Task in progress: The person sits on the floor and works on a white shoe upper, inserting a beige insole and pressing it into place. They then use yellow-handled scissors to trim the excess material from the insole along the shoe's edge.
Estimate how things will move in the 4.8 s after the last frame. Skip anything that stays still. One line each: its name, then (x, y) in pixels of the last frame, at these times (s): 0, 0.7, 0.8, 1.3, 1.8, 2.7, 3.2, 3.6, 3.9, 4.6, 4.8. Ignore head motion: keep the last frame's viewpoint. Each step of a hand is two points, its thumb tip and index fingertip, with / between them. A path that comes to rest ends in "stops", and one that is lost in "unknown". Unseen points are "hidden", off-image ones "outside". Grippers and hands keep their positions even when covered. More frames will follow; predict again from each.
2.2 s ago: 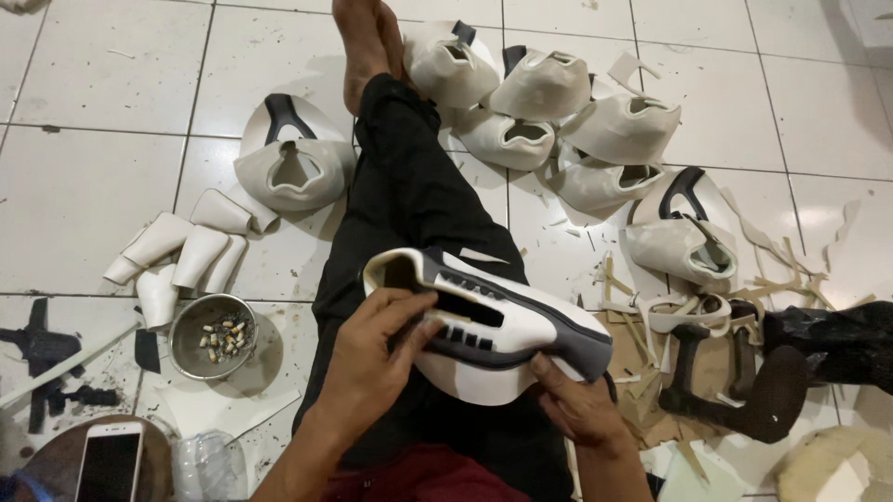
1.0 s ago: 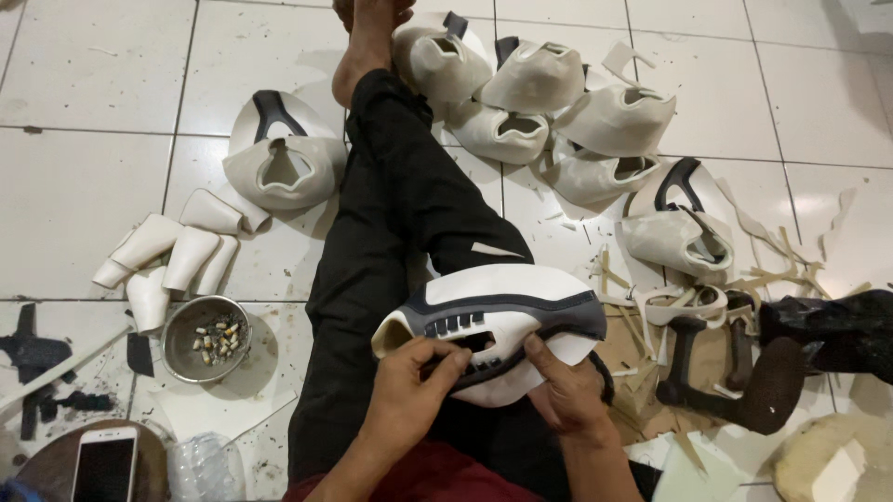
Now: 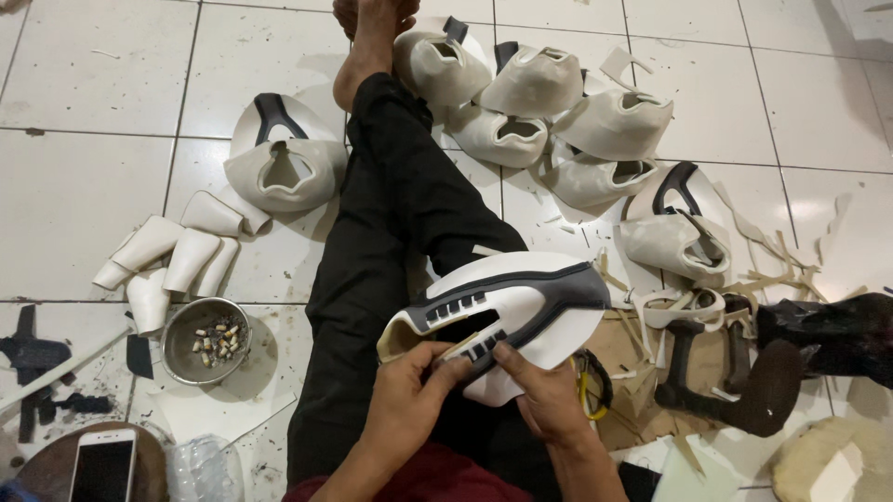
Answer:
white shoe upper with dark trim: (497, 321) (497, 308) (496, 308) (489, 313) (488, 306) (475, 314) (486, 316) (491, 321) (491, 307) (487, 301) (494, 305)
left hand: (465, 368)/(470, 364) (455, 365)/(462, 375) (451, 364)/(454, 379) (469, 350)/(465, 369) (482, 397)/(459, 400) (465, 404)/(459, 396) (474, 416)/(450, 414) (474, 438)/(441, 436) (476, 400)/(451, 408) (470, 377)/(444, 399) (493, 404)/(445, 407)
right hand: (500, 358)/(512, 324) (500, 364)/(511, 323) (498, 364)/(513, 321) (484, 372)/(496, 338) (498, 341)/(503, 311) (491, 374)/(482, 347) (511, 388)/(504, 373) (524, 381)/(519, 367) (529, 374)/(506, 333) (505, 360)/(488, 327) (521, 333)/(513, 301)

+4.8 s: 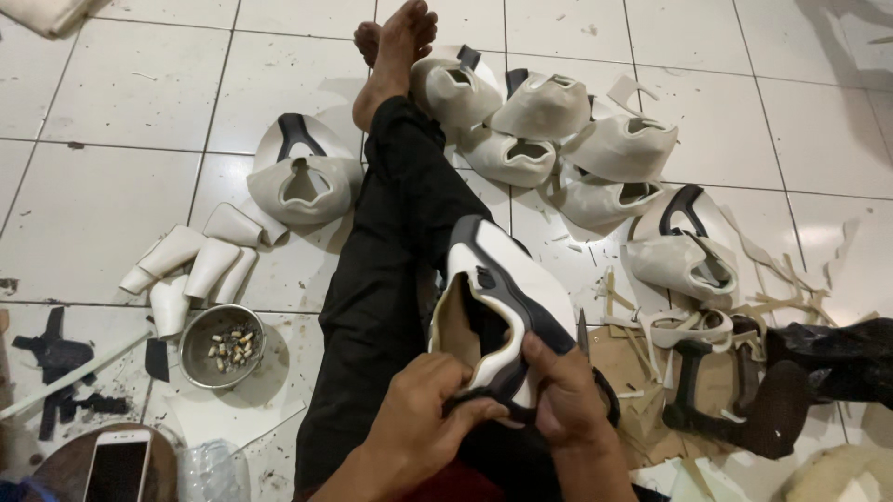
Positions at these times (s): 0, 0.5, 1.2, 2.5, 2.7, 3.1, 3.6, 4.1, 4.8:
white shoe upper with dark trim: (502, 318) (520, 329) (530, 355) (505, 339) (499, 342) (467, 340) (458, 357) (472, 382) (497, 327)
left hand: (501, 413)/(455, 414) (533, 418)/(484, 426) (525, 365)/(493, 373) (487, 362)/(468, 358) (479, 360)/(462, 358) (427, 294)/(454, 287) (424, 300)/(434, 339) (408, 307)/(454, 319) (450, 411)/(452, 400)
right hand: (529, 346)/(520, 315) (555, 368)/(540, 327) (549, 345)/(544, 311) (538, 344)/(535, 297) (544, 365)/(543, 319) (603, 362)/(594, 293) (536, 334)/(526, 326) (533, 352)/(535, 363) (522, 376)/(502, 330)

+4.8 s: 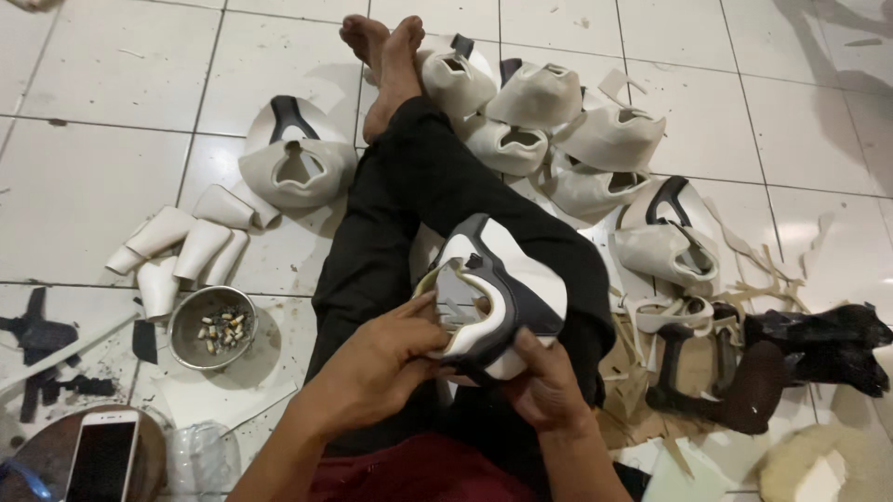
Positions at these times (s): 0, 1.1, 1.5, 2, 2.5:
white shoe upper with dark trim: (495, 300) (510, 301) (530, 296) (541, 301) (542, 310)
left hand: (449, 379)/(452, 367) (482, 377)/(459, 383) (496, 355)/(479, 358) (507, 327)/(512, 301) (519, 339)/(516, 339)
right hand: (518, 348)/(499, 306) (512, 367)/(508, 330) (521, 349)/(519, 319) (546, 336)/(546, 309) (543, 343)/(541, 316)

